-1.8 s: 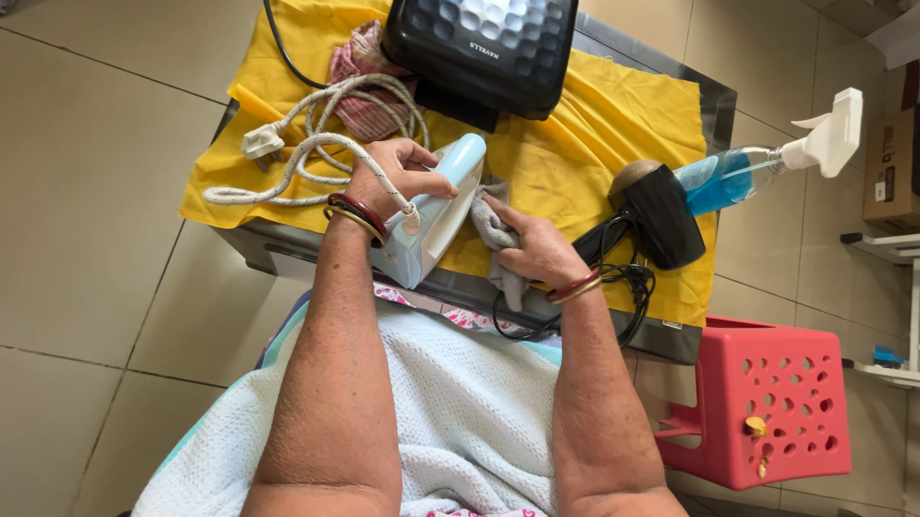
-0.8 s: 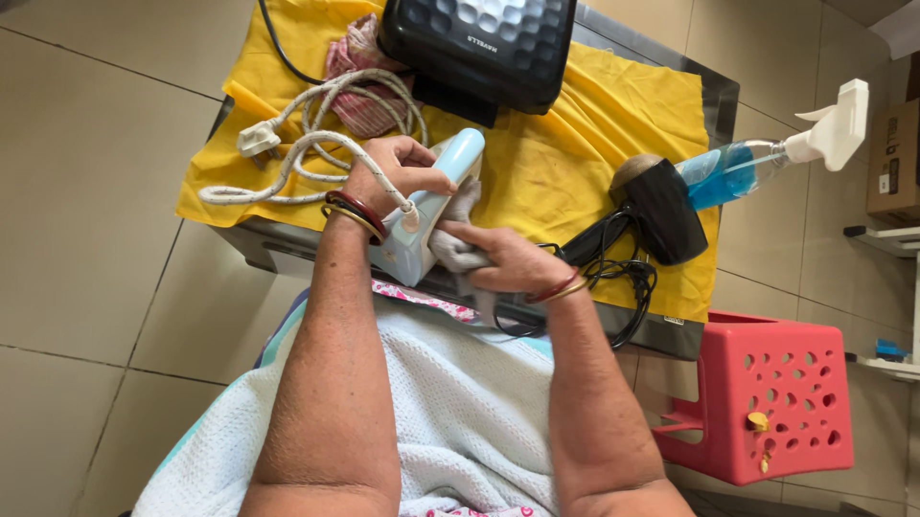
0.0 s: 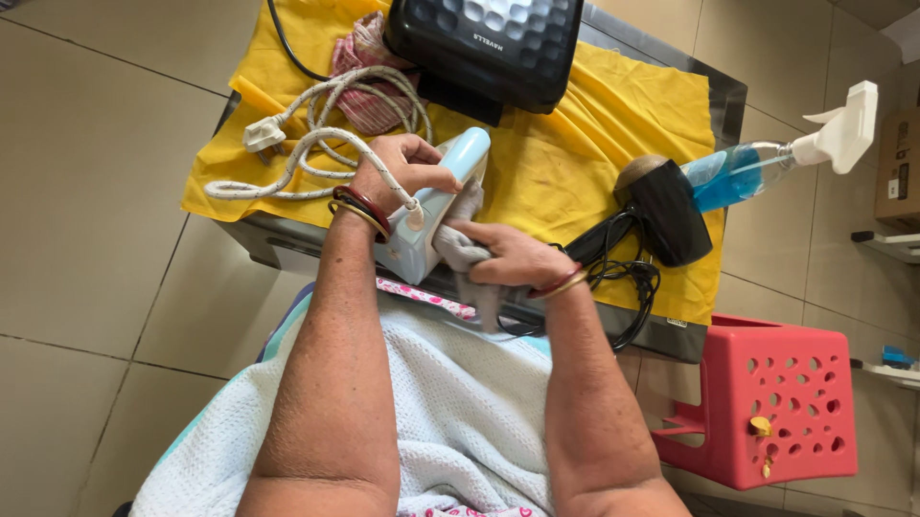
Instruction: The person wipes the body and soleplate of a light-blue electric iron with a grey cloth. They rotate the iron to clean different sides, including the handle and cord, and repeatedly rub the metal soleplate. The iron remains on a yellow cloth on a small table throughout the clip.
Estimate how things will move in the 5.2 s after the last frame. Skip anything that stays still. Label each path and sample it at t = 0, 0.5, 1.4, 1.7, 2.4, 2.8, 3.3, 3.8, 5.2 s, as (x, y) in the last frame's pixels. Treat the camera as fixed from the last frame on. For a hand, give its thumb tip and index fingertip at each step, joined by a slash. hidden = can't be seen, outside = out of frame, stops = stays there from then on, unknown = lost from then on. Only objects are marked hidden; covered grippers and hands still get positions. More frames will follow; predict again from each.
light-blue electric iron with cord: (436, 205) (437, 207) (447, 218) (444, 212) (451, 216) (454, 224) (455, 207) (445, 205) (476, 260)
grey cloth: (464, 248) (469, 256) (518, 246) (492, 232) (543, 203) (536, 185) (501, 199) (489, 198) (523, 218)
left hand: (450, 184)/(439, 161) (452, 185)/(442, 163) (467, 203)/(460, 178) (423, 172)/(431, 162) (422, 236)/(394, 196) (404, 209)/(420, 169) (399, 147)/(376, 125) (402, 141)/(383, 122) (516, 295)/(428, 219)
right hand: (474, 275)/(443, 224) (485, 282)/(445, 240) (529, 262)/(499, 214) (494, 251)/(481, 195) (554, 221)/(558, 191) (545, 209)/(544, 178) (504, 203)/(487, 182) (488, 205)/(469, 179) (520, 185)/(505, 171)

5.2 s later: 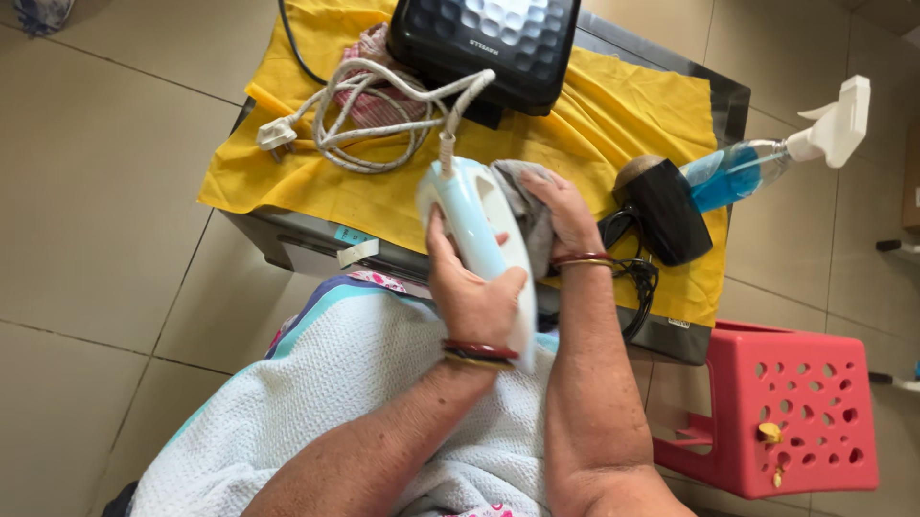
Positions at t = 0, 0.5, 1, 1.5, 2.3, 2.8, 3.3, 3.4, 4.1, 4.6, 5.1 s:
light-blue electric iron with cord: (483, 237) (500, 210) (522, 209) (484, 173) (505, 237) (533, 207) (550, 191) (542, 188) (489, 206) (475, 228) (482, 184)
grey cloth: (529, 208) (568, 231) (578, 237) (521, 199) (536, 196) (565, 182) (581, 176) (576, 171) (510, 171) (487, 157) (536, 188)
left hand: (520, 269)/(441, 201) (483, 210)/(459, 186) (490, 210)/(486, 189) (479, 191)/(479, 162) (305, 94)/(334, 111) (208, 101)/(259, 133) (260, 119)/(296, 143) (271, 117)/(303, 142) (411, 190)/(409, 171) (465, 209)/(467, 235) (488, 223)/(462, 214)
right hand: (526, 176)/(513, 166) (561, 208)/(540, 188) (580, 199)/(553, 179) (484, 242)/(512, 172) (529, 232)/(530, 210) (562, 192)/(558, 179) (581, 177)/(576, 168) (574, 176)/(570, 168) (498, 189)/(503, 172) (464, 193)/(480, 174) (492, 203)/(504, 180)

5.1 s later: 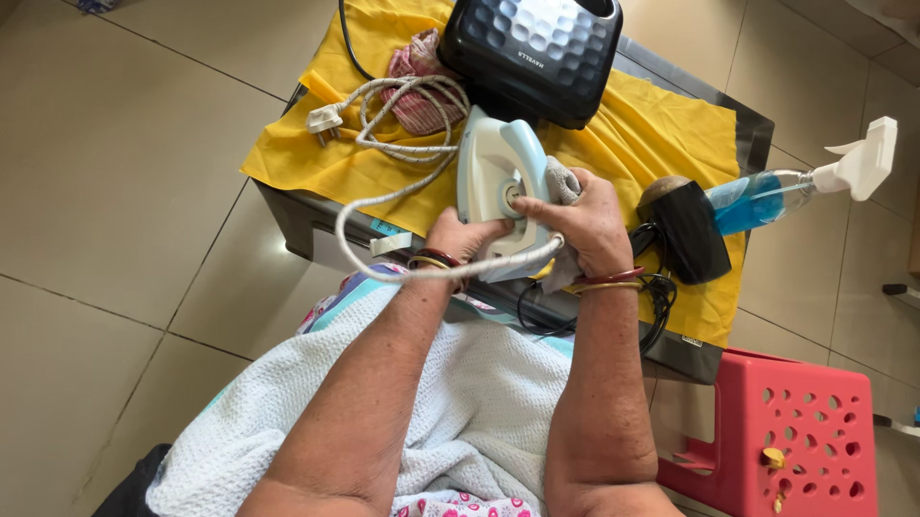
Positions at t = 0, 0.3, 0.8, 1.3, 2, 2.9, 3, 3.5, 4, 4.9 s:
light-blue electric iron with cord: (503, 190) (518, 186) (509, 184) (506, 177) (518, 193) (520, 200) (518, 202) (529, 196) (529, 196) (525, 189)
grey cloth: (562, 194) (571, 182) (548, 163) (556, 154) (620, 188) (483, 174) (485, 161) (492, 179) (503, 184) (513, 210)
left hand: (508, 227)/(482, 217) (488, 195)/(488, 214) (455, 176)/(415, 140) (469, 210)/(461, 205) (499, 259)/(483, 241) (477, 172)/(469, 174) (492, 175)/(480, 159) (514, 221)/(522, 194) (494, 219)/(511, 181) (532, 234)/(533, 231)
right hand: (519, 205)/(531, 184) (526, 204)/(542, 174) (515, 196)/(526, 168) (516, 182)/(528, 148) (630, 172)/(658, 163) (563, 252)/(551, 238) (581, 241)/(572, 230) (594, 184)/(560, 172) (608, 184)/(561, 181) (608, 183)/(561, 181)

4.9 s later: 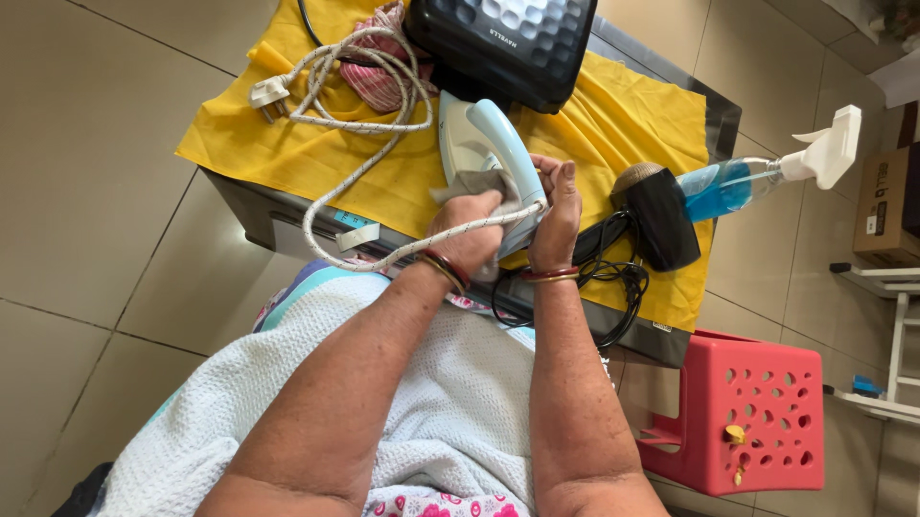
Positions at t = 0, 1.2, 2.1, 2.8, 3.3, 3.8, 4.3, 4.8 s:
grey cloth: (479, 191) (474, 213) (456, 141) (470, 168) (464, 155) (467, 152) (476, 160) (471, 165)
left hand: (498, 217)/(499, 213) (481, 218)/(493, 201) (480, 175)/(484, 166) (493, 202)/(495, 194) (498, 208)/(488, 188) (478, 188)/(482, 187) (477, 193)/(484, 189) (471, 197)/(473, 198)
right hand: (575, 164)/(528, 161) (579, 164)/(541, 139) (545, 163)/(528, 158) (541, 163)/(522, 151) (542, 162)/(526, 157) (547, 164)/(528, 157) (542, 166)/(532, 155) (572, 167)/(536, 161)

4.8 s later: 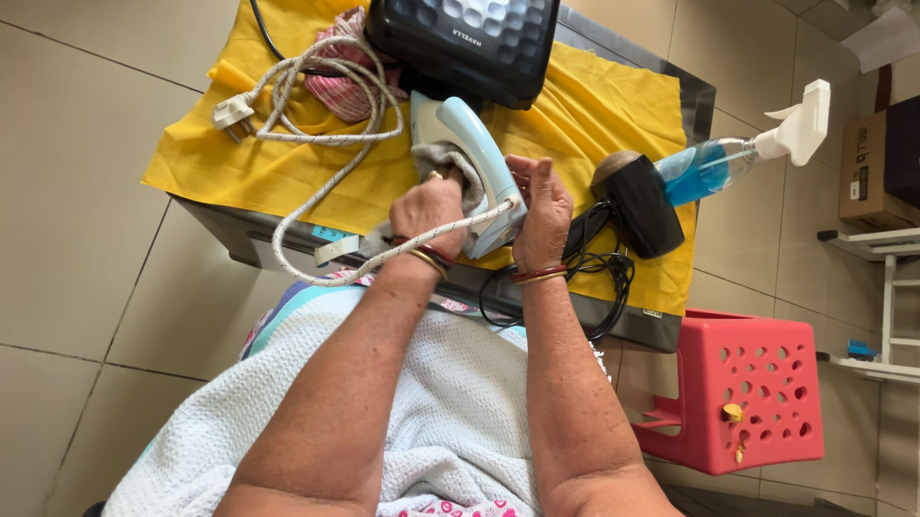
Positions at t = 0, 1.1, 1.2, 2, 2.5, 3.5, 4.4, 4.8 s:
light-blue electric iron with cord: (467, 172) (476, 178) (476, 178) (476, 178) (468, 187) (474, 187) (472, 189) (480, 195)
grey cloth: (448, 167) (447, 168) (446, 168) (458, 99) (397, 117) (405, 118) (405, 119) (457, 116)
left hand: (451, 199)/(453, 200) (463, 204)/(450, 181) (461, 198)/(446, 187) (450, 128)/(455, 116) (398, 138)/(384, 111) (418, 146)/(406, 115) (418, 149)/(407, 117) (453, 166)/(451, 140)
right hand: (550, 164)/(513, 159) (590, 180)/(582, 205) (592, 179)/(581, 202) (565, 166)/(520, 166) (550, 154)/(512, 161) (552, 161)/(544, 157) (552, 165)/(541, 171) (554, 156)/(534, 177)

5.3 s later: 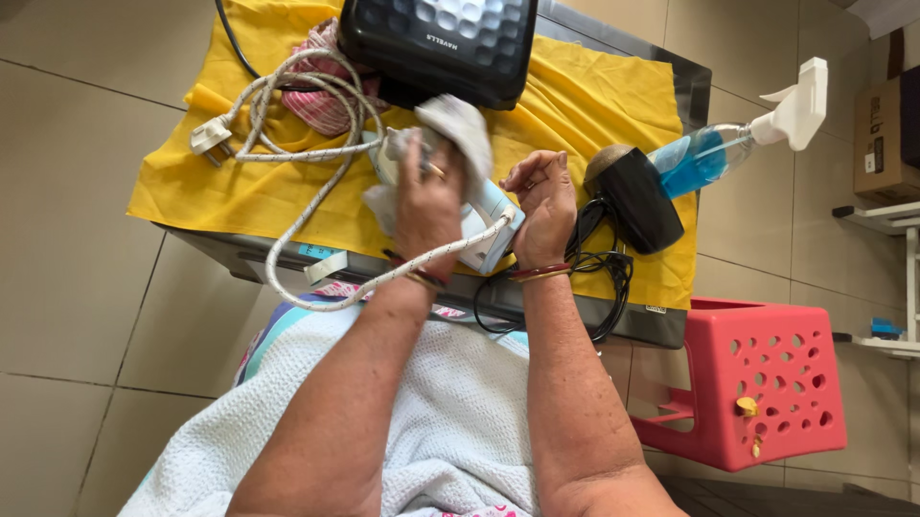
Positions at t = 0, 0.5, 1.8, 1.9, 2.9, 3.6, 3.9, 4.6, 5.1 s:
light-blue electric iron with cord: (467, 208) (467, 208) (460, 197) (462, 191) (483, 181) stops
grey cloth: (446, 144) (474, 176) (400, 111) (400, 111) (405, 154) (399, 172) (383, 151) (419, 155) (386, 147)
left hand: (451, 178)/(459, 150) (485, 209)/(498, 178) (392, 159)/(390, 127) (391, 160)/(391, 123) (407, 177)/(403, 167) (435, 223)/(399, 159) (420, 210)/(405, 176) (434, 178)/(421, 123) (412, 164)/(359, 105)
right hand: (569, 154)/(531, 167) (577, 165)/(535, 171) (492, 242)/(527, 198) (477, 225)/(526, 194) (526, 162)/(546, 138) (541, 155)/(556, 136) (552, 149)/(560, 136) (536, 164)/(551, 139) (530, 166)/(550, 141)

